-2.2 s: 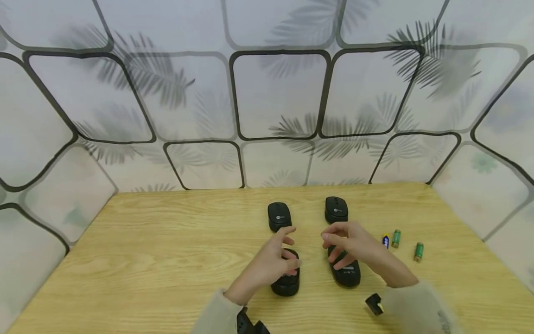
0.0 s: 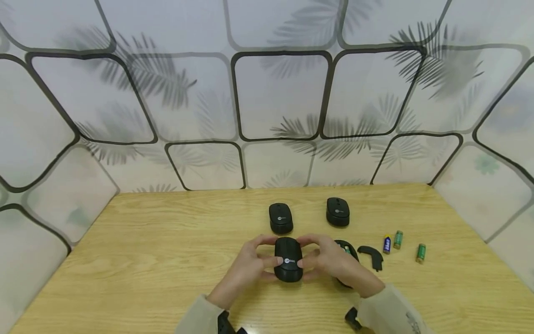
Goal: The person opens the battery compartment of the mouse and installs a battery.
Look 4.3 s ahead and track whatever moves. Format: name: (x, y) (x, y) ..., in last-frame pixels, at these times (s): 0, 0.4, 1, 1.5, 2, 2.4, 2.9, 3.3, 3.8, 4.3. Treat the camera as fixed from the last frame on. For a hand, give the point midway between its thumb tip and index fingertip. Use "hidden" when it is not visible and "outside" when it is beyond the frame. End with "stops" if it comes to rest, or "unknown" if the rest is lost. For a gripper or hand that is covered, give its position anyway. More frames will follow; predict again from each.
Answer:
black wireless mouse: (289, 259) (292, 252) (290, 252) (290, 251) (290, 249) (291, 249) (288, 243) (291, 250) (291, 255) (293, 258)
right hand: (295, 252) (298, 243) (296, 243) (296, 243) (300, 238) (299, 244) (295, 246) (294, 235) (291, 236) (290, 238)

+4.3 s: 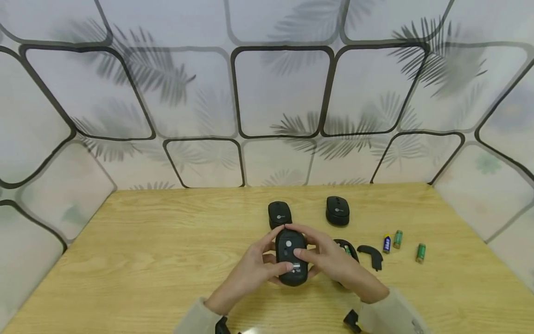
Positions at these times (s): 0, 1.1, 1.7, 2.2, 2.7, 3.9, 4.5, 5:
black wireless mouse: (292, 257) (292, 259) (291, 257) (291, 259) (286, 256) hidden (280, 251) (281, 251)
curved black battery cover: hidden hidden (296, 232) (295, 228) (305, 221) (310, 243) (310, 249) (308, 255)
right hand: (290, 237) (290, 239) (290, 235) (294, 229) (305, 219) (311, 241) (310, 246) (325, 231)

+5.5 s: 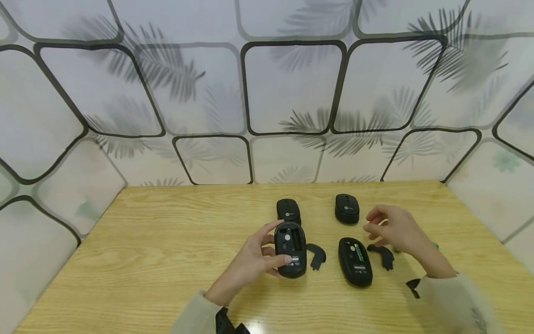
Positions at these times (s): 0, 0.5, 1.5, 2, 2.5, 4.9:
right hand: (364, 224) (384, 222) (418, 228) (431, 231) (440, 237) unknown

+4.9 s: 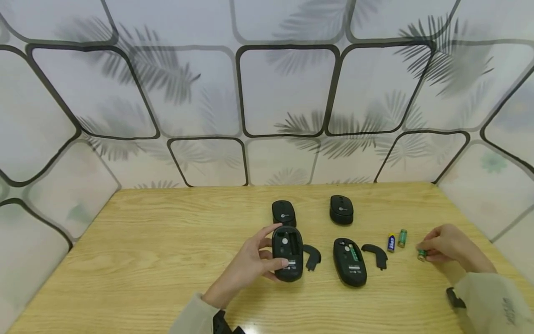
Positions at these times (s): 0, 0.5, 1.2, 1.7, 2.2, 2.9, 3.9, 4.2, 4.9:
green AA battery: hidden hidden (418, 236) (406, 230) (392, 227) (365, 225) (326, 225) (319, 227) (303, 229)

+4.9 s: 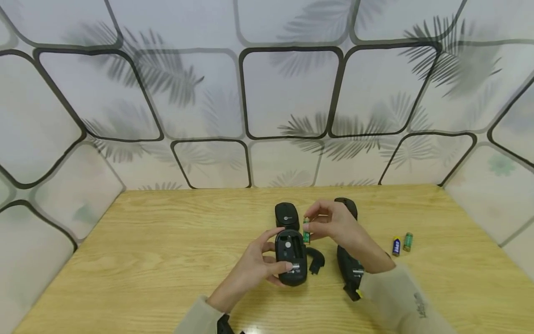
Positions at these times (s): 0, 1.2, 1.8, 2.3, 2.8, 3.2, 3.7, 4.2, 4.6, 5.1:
black wireless mouse: (291, 258) (291, 260) (292, 260) (293, 261) (292, 261) (292, 263) (286, 261) (288, 269) (289, 274) (289, 274)
green AA battery: (306, 232) (298, 247) (298, 249) (299, 249) (299, 251) (298, 253) (292, 249) (294, 258) stops
left hand: (289, 245) (290, 245) (291, 245) (291, 247) (292, 248) (290, 251) (281, 250) (282, 259) stops
right hand: (304, 223) (300, 229) (294, 244) (294, 247) (293, 246) (293, 249) (294, 250) (295, 262) stops

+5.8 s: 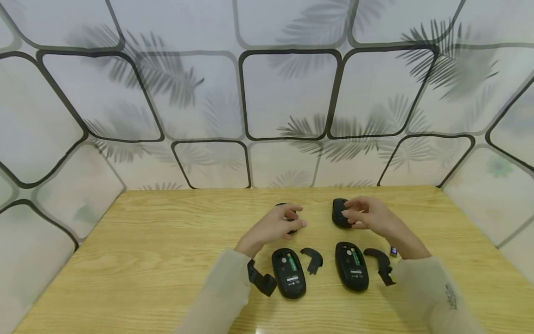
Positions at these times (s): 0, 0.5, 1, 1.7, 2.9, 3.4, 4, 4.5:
black wireless mouse: (341, 213) (341, 213) (341, 213) (346, 214) (340, 203) (330, 209) (315, 224) (307, 240)
left hand: (304, 214) (321, 205) (334, 200) (339, 202) (331, 194) (320, 199) (306, 214) (296, 230)
right hand: (343, 210) (359, 201) (355, 201) (348, 205) (346, 194) (335, 200) (321, 214) (314, 229)

